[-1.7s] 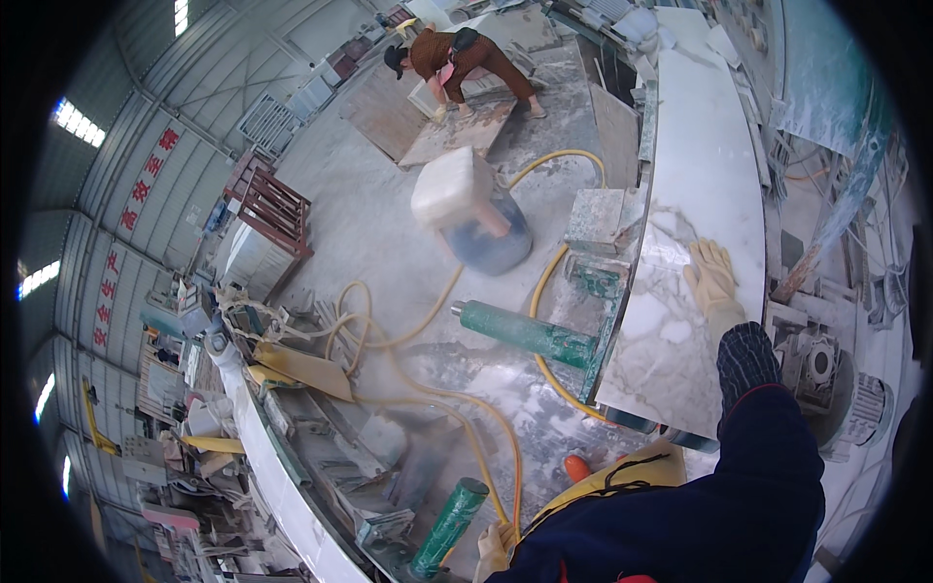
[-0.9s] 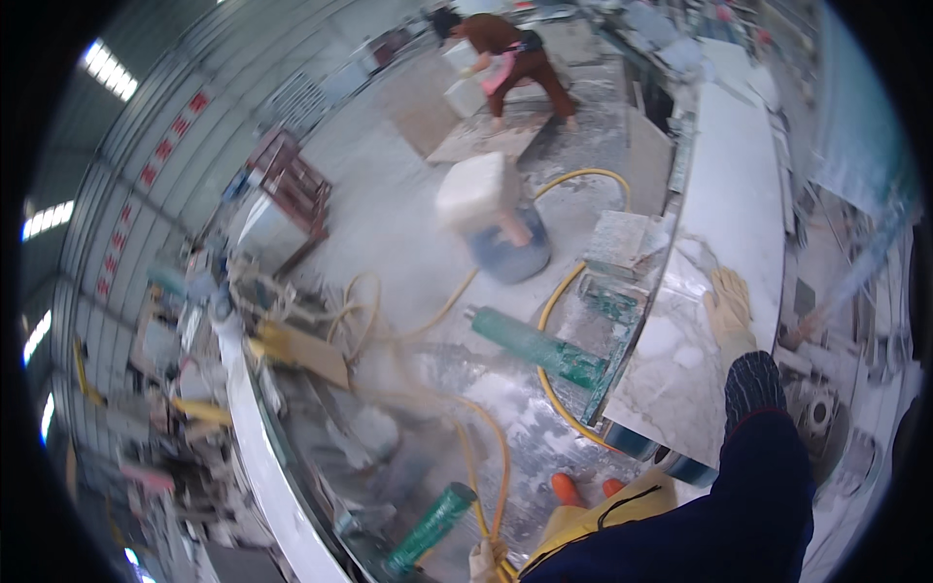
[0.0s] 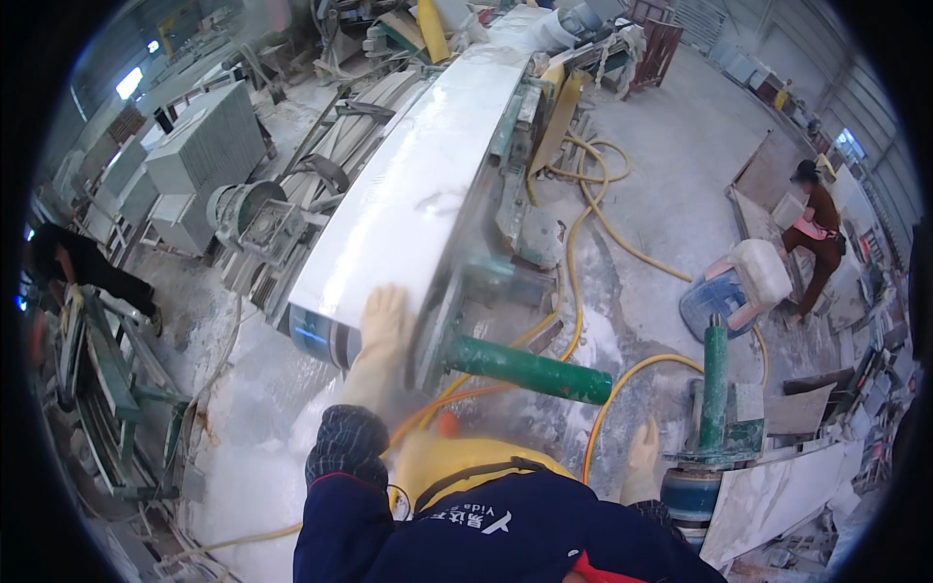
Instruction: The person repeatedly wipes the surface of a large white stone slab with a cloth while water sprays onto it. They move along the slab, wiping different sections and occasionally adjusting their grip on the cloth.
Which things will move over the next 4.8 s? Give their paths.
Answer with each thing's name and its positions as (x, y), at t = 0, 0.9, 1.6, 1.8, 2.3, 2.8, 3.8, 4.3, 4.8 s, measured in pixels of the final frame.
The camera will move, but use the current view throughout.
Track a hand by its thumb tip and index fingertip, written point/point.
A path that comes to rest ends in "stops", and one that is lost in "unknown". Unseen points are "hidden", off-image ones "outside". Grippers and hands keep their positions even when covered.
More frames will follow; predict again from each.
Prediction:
white square stone tile: (373, 265) (373, 265) (379, 288) (382, 293) (374, 300) (360, 295) (353, 300) (359, 295) (347, 306)
left hand: (410, 316)/(400, 288) (432, 301)/(432, 274) (325, 292)/(311, 270) (339, 264)/(326, 244) (313, 305)/(303, 281) (312, 338)/(299, 325) (350, 348)/(338, 339) (353, 354)/(342, 346) (348, 355)/(338, 348)
right hand: (641, 428)/(650, 416) (608, 484)/(612, 481) (600, 444)/(602, 438) (601, 467)/(607, 464) (597, 449)/(597, 447) (571, 426)/(574, 423) (602, 408)/(610, 402) (421, 285)/(420, 282) (379, 300)/(382, 303)

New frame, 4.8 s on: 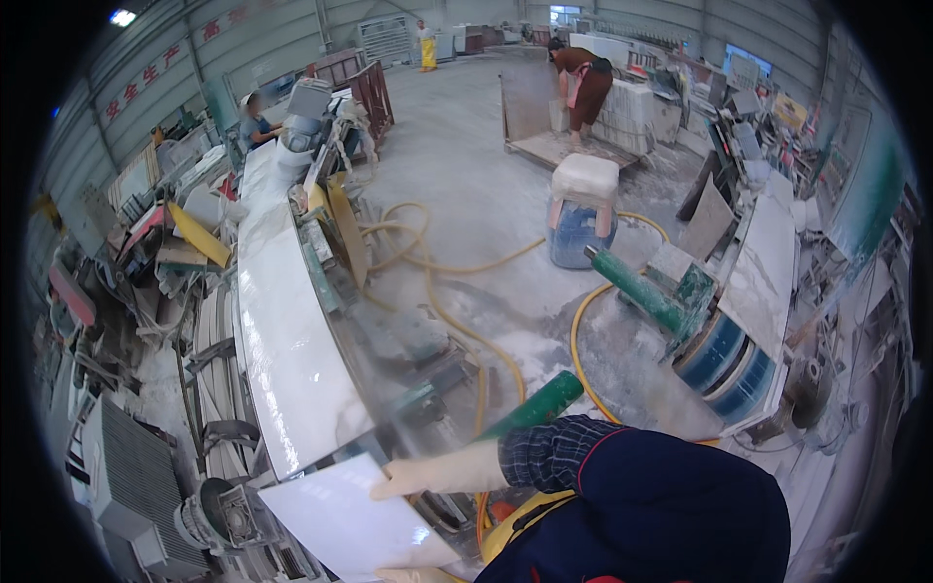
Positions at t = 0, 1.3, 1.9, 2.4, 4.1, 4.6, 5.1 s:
white square stone tile: (354, 520) (711, 386) (714, 380) (719, 374) (729, 361) (729, 359) (721, 359)
left hand: (391, 547)/(380, 549) (678, 343)/(668, 347) (689, 335)/(681, 340) (691, 332)/(687, 336) (718, 340)/(722, 319) (707, 339)/(713, 322) (585, 393)/(581, 378)
right hand: (370, 497)/(372, 495) (716, 440)/(706, 439) (715, 437)/(698, 433) (723, 424)/(705, 421) (738, 341)/(751, 327) stops

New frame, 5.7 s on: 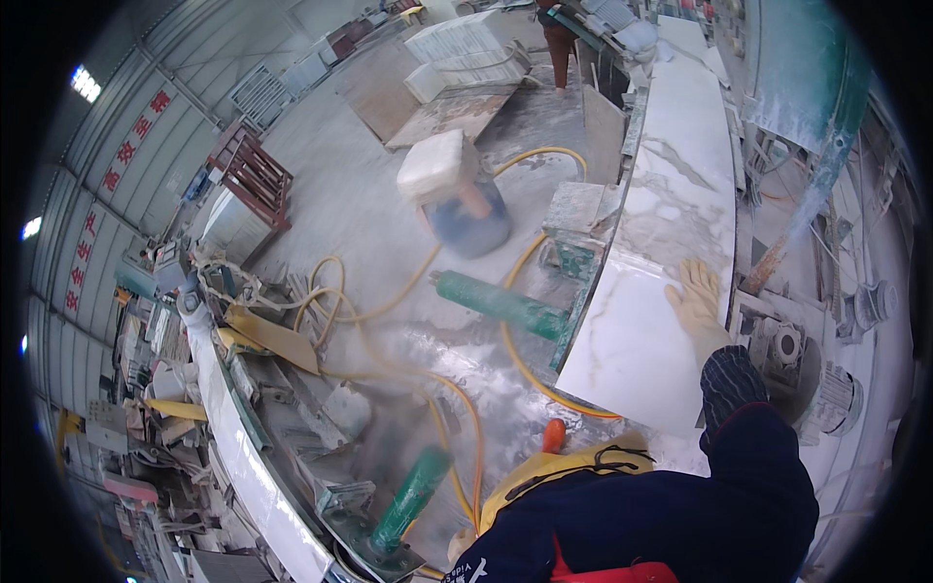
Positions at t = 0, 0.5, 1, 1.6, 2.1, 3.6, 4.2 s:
white square stone tile: (639, 350) (644, 345) (640, 339) (645, 331) (645, 327) (656, 294) (656, 294)
left hand: (469, 529)/(472, 533) (454, 514)/(458, 518) (452, 513)/(454, 517) (455, 506)/(456, 511) (454, 505)/(455, 510) outside (351, 557)/(336, 554)
right hand: (670, 291)/(683, 262) (671, 286)/(684, 258) (672, 281)/(684, 255) (671, 277)/(683, 253) (672, 274)/(684, 249) (582, 318)/(574, 308) (573, 394)/(572, 396)

